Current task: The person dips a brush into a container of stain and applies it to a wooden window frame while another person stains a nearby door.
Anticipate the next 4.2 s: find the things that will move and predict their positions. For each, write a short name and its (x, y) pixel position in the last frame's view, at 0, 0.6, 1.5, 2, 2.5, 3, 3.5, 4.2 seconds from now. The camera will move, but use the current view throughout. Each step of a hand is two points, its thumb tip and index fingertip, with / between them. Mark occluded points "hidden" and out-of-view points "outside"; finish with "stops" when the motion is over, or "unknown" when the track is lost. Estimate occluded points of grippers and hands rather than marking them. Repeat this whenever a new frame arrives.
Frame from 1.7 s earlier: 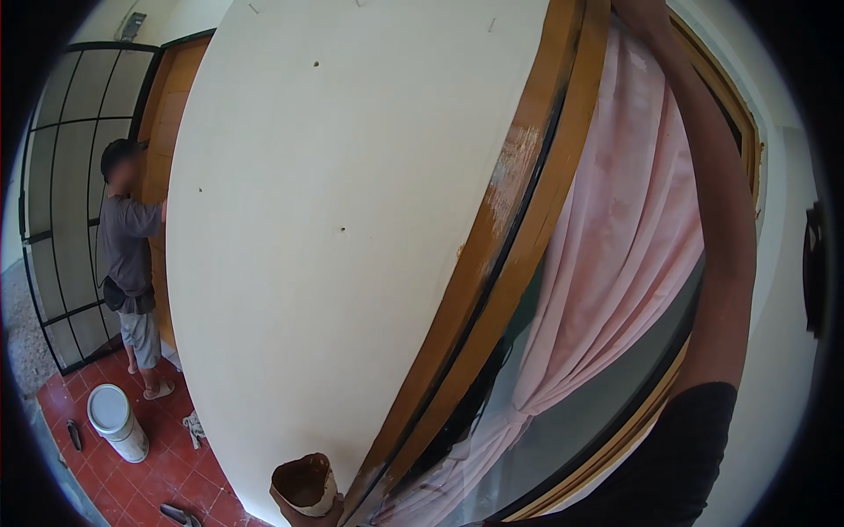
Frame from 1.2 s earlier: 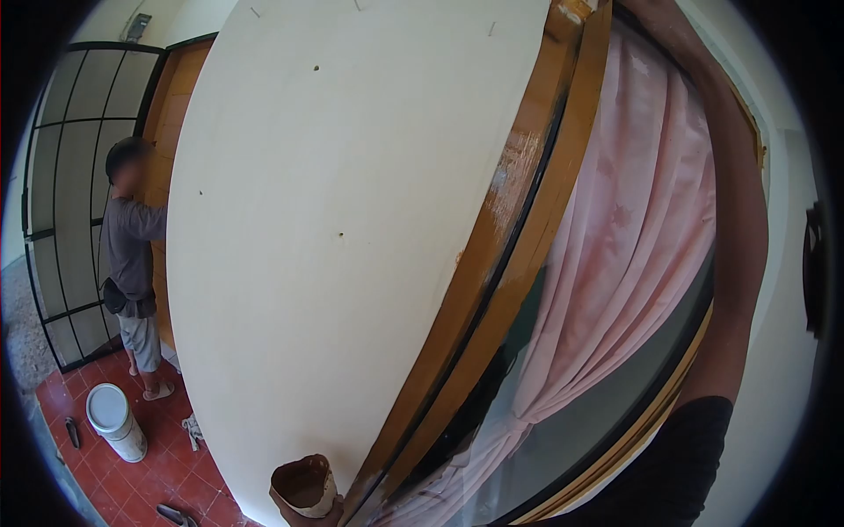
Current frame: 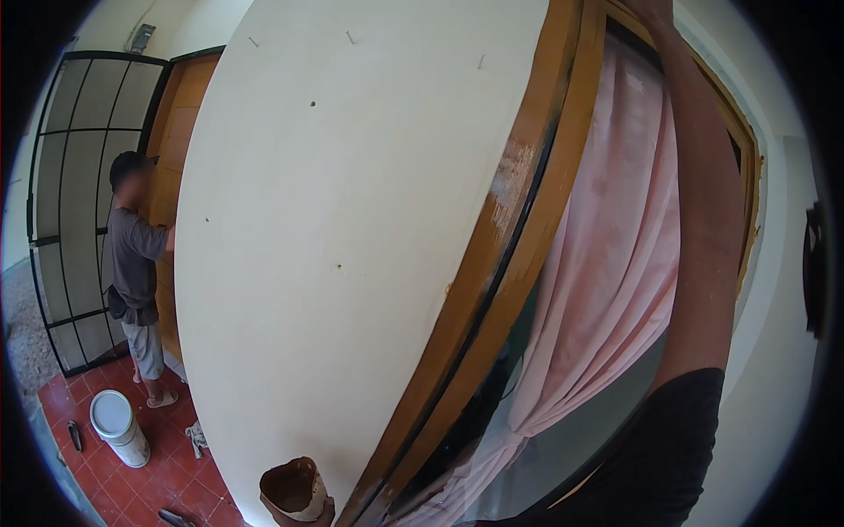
cut plastic container of brown stain: (293, 489) (313, 496) (328, 515) (324, 526) outside (320, 526) (323, 522) (325, 520)
left hand: (328, 497)/(271, 478) (347, 502)/(294, 486) (357, 524)/(310, 503) outside/(304, 516) outside/(303, 517) outside/(304, 513) outside/(307, 510) (354, 525)/(307, 510)
right hand: outside outside (624, 177)/(630, 172) (615, 102)/(623, 111) (615, 90)/(619, 89) (640, 52)/(646, 59) (632, 70)/(643, 78) (605, 81)/(627, 80)

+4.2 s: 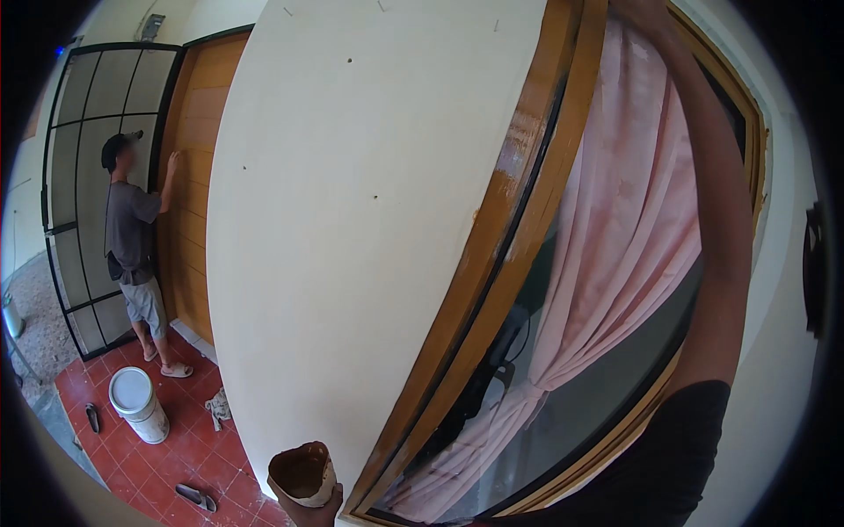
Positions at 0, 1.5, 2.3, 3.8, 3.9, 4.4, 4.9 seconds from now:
cut plastic container of brown stain: (302, 474) (313, 439) (420, 520) outside stops
wooden paintbrush with red tip: hidden hidden (528, 498) outside outside outside outside
left hand: (336, 483)/(283, 461) (348, 451)/(291, 425) outside/(405, 501) outside/(487, 525) outside/(485, 525) outside outside
right hand: outside outside (542, 491)/(541, 494) outside outside outside outside

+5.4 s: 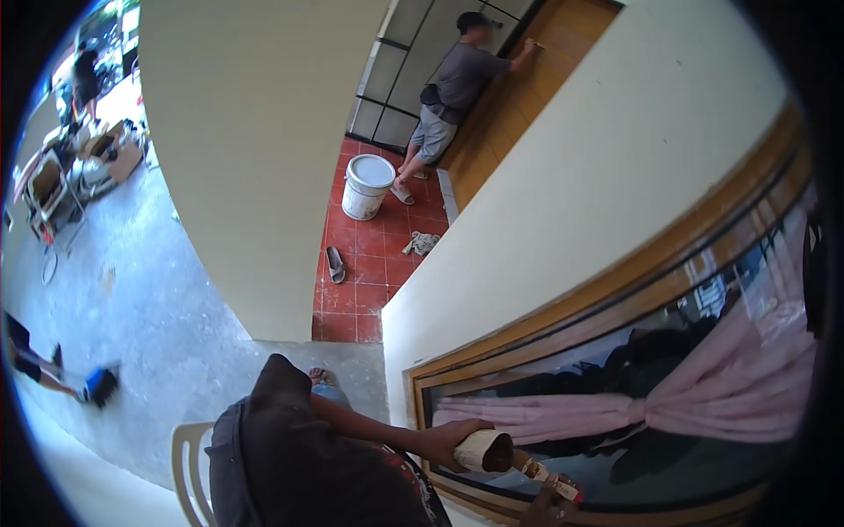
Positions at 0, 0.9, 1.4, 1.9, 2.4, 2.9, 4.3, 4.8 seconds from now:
cut plastic container of brown stain: (484, 451) (459, 354) (462, 344) (479, 354) (507, 371) (486, 330) hidden (500, 250)
wooden paintbrush with red tip: (545, 476) (530, 384) (538, 397) (557, 414) (614, 458) hidden hidden hidden
left hand: (468, 472)/(495, 431) (443, 379)/(467, 330) (443, 369)/(470, 318) (462, 380)/(485, 325) (496, 405)/(511, 345) (479, 367)/(498, 308) unknown
right hand: (552, 476)/(546, 483) (552, 382)/(550, 391) (561, 398)/(554, 409) (581, 417)/(573, 426) (634, 467)/(631, 470) unknown

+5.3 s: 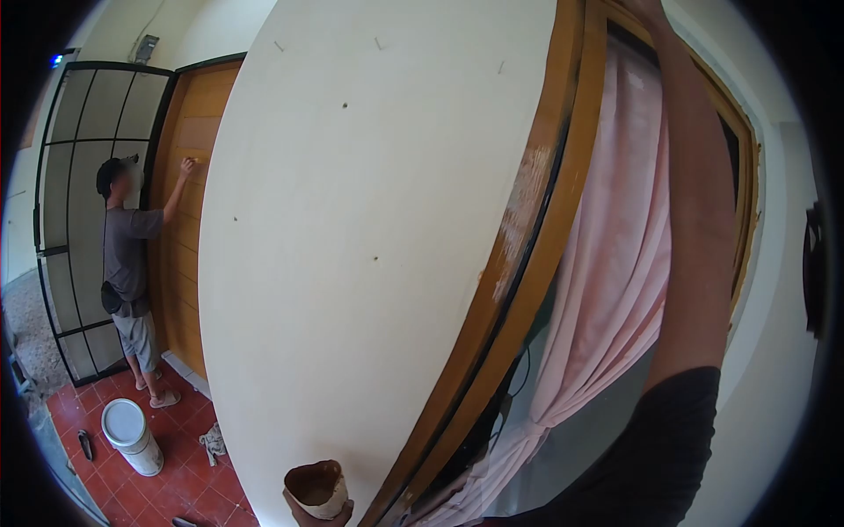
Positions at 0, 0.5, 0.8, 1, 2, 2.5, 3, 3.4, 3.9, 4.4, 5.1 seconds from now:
cut plastic container of brown stain: (316, 489) (312, 503) (319, 514) (326, 517) (347, 521) outside outside outside outside outside outside
wooden paintbrush with red tip: hidden (598, 19) (599, 18) (599, 17) (603, 13) (629, 372) (558, 513) outside outside outside outside
left hand: (353, 501)/(302, 476) (347, 514)/(293, 486) (354, 525)/(308, 497) (357, 526)/(321, 501) outside/(325, 506) unknown
right hand: outside (596, 21)/(608, 24) (615, 12)/(628, 13) (607, 13)/(620, 14) (596, 24)/(604, 22) unknown

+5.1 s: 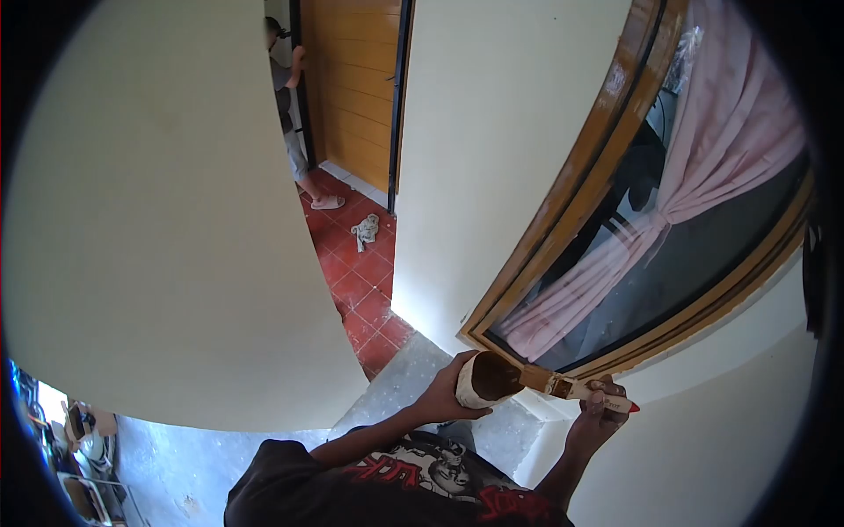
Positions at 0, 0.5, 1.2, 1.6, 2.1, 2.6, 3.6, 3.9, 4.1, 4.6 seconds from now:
cut plastic container of brown stain: (487, 379) (478, 395) (480, 401) (478, 396) (481, 389) (474, 380) (489, 389) (489, 371) (508, 350) (585, 258)
wooden paintbrush with red tip: (575, 390) (527, 406) (511, 399) (507, 393) (531, 381) (529, 383) (566, 395) (573, 377) (582, 353) (668, 270)
left hand: (489, 415)/(483, 352) (483, 421)/(473, 363) (488, 427)/(484, 372) (485, 422)/(480, 367) (483, 415)/(475, 362) (483, 408)/(473, 359) (495, 418)/(483, 364) (496, 400)/(482, 344) (519, 380)/(505, 322) (593, 291)/(576, 237)
right hand: (596, 391)/(598, 388) (520, 410)/(533, 395) (499, 405)/(510, 395) (496, 400)/(505, 391) (526, 379)/(533, 374) (532, 376)/(538, 378) (572, 389)/(574, 393) (582, 371)/(581, 375) (597, 347)/(597, 350) (684, 266)/(681, 270)

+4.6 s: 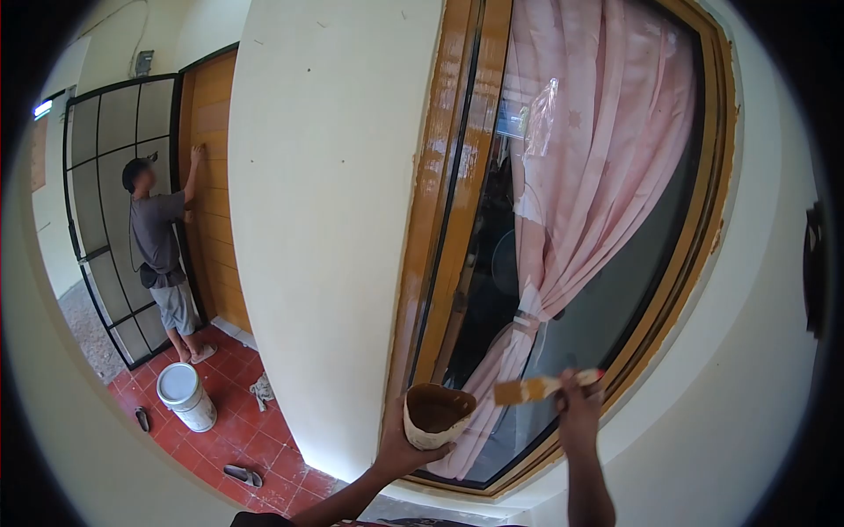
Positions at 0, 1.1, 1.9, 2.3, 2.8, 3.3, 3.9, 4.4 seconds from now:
cut plastic container of brown stain: (437, 415) (334, 339) (343, 332) (346, 334) (336, 336) (327, 332) stops
left hand: (455, 447)/(421, 395) (355, 356)/(341, 326) (362, 350)/(349, 319) (368, 352)/(353, 321) (358, 353)/(342, 324) (349, 345)/(334, 322) (351, 342)/(335, 318) (354, 340)/(339, 316)
right hand: (566, 375)/(565, 377) outside outside outside outside outside outside outside

